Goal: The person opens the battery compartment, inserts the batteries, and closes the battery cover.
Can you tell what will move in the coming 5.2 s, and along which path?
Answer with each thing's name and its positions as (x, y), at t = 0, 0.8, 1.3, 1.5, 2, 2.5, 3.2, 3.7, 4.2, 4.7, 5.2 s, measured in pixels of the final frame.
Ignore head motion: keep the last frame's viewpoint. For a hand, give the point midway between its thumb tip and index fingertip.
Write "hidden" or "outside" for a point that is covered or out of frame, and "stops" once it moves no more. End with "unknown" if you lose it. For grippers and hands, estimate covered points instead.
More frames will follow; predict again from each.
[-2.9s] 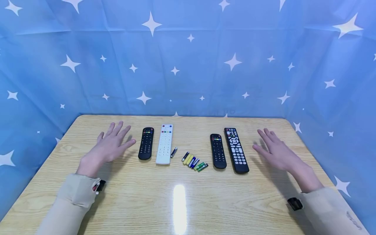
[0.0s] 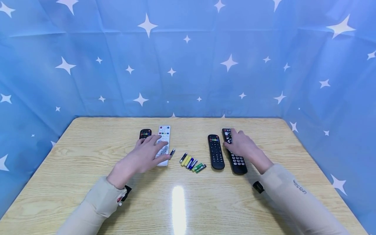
long black remote control: (234, 151) (235, 149) (232, 148) (229, 148) (222, 149) (214, 148) (206, 147) (203, 145) stops
left hand: (173, 150) (176, 151) (182, 154) (187, 158) (199, 165) (208, 164) (211, 163) (209, 161) (206, 158) stops
right hand: (233, 135) (235, 132) (233, 130) (230, 130) (223, 130) (216, 129) (210, 127) (210, 125) stops

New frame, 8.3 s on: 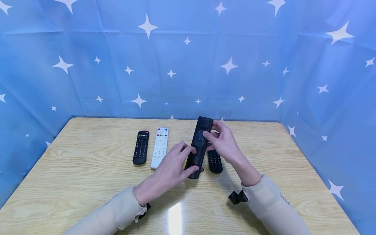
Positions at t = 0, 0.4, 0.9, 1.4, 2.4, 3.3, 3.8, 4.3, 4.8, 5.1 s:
long black remote control: (199, 147) (199, 147) (200, 147) (201, 147) (208, 144) stops
black battery cover: (193, 161) (192, 161) (192, 162) (191, 164) (177, 181) (172, 185) stops
left hand: (202, 161) (200, 160) (200, 160) (199, 159) (185, 175) (178, 178) (180, 178) (184, 165) (185, 158) (185, 161)
right hand: (209, 127) (211, 127) (211, 127) (212, 126) (220, 123) stops

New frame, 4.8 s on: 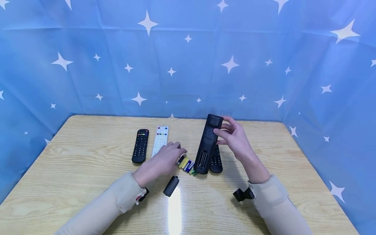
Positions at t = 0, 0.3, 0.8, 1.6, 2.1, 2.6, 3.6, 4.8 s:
black and blue battery: (180, 160) (180, 160) (179, 161) (179, 162) (179, 159) (180, 157) (190, 158) (196, 158)
left hand: (185, 158) (185, 160) (184, 162) (180, 165) (182, 162) (185, 155) (196, 160) (202, 163)

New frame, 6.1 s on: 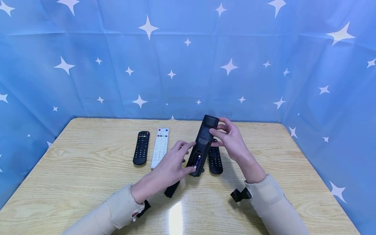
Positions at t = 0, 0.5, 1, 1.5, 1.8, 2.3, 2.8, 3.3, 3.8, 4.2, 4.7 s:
left hand: (201, 156) (200, 156) (201, 156) (201, 156) (200, 155) (198, 157) (182, 156) (177, 156) stops

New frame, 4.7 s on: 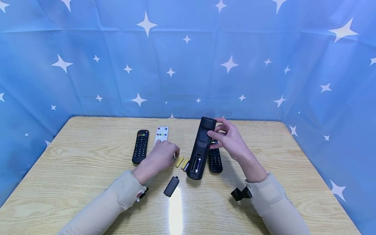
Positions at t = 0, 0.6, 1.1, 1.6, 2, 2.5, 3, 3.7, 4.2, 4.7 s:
black and blue battery: (175, 156) (176, 154) (177, 153) (182, 155) (189, 156) (193, 160) (193, 164) stops
left hand: (179, 157) (183, 154) (185, 154) (188, 156) (195, 157) (200, 160) (201, 161) (200, 157) (199, 151) (199, 152)

